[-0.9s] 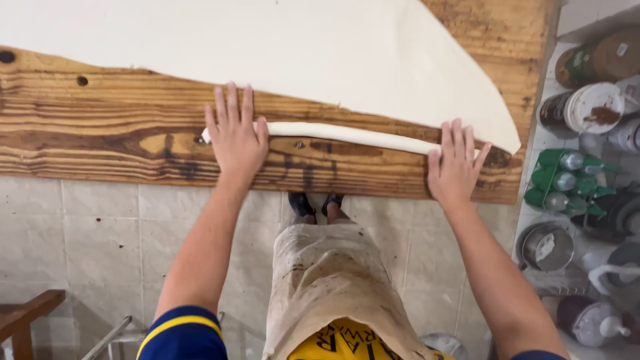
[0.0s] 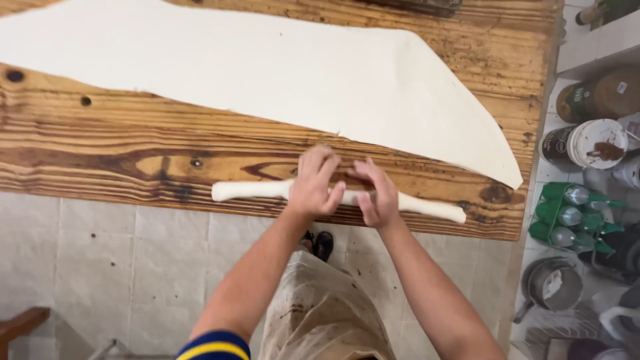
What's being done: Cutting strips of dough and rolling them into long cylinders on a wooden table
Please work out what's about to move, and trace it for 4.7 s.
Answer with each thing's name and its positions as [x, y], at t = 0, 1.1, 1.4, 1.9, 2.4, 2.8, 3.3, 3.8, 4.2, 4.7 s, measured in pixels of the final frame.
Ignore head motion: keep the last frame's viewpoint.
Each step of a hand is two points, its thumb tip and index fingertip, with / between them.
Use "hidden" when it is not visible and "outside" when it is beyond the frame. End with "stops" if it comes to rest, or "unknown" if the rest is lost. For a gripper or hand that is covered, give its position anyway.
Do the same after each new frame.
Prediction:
long rolled dough cylinder: [340, 197] [348, 192] [342, 188] [347, 203] [346, 198] [335, 180] [342, 161] [348, 173] [345, 175] [345, 184]
left hand: [343, 182]/[339, 162] [337, 172]/[337, 144] [335, 161]/[327, 131] [339, 190]/[331, 159] [331, 176]/[322, 149] [299, 201]/[291, 171] [314, 169]/[305, 134] [292, 135]/[283, 100] [345, 199]/[346, 160] [360, 230]/[371, 191]
right hand: [361, 194]/[358, 170] [371, 171]/[362, 146] [363, 178]/[363, 148] [366, 204]/[367, 175] [359, 182]/[364, 155] [377, 199]/[388, 169] [379, 180]/[386, 147] [405, 159]/[421, 128] [374, 204]/[378, 171] [370, 215]/[373, 183]

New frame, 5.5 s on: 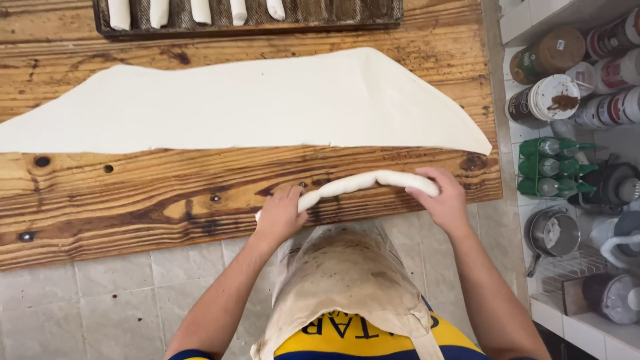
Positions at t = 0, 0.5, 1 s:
long rolled dough cylinder: [348, 184] [348, 169] outside
left hand: [305, 213]/[303, 193] [314, 190]/[324, 191] outside
right hand: [407, 189]/[416, 170] [373, 105]/[372, 96] outside

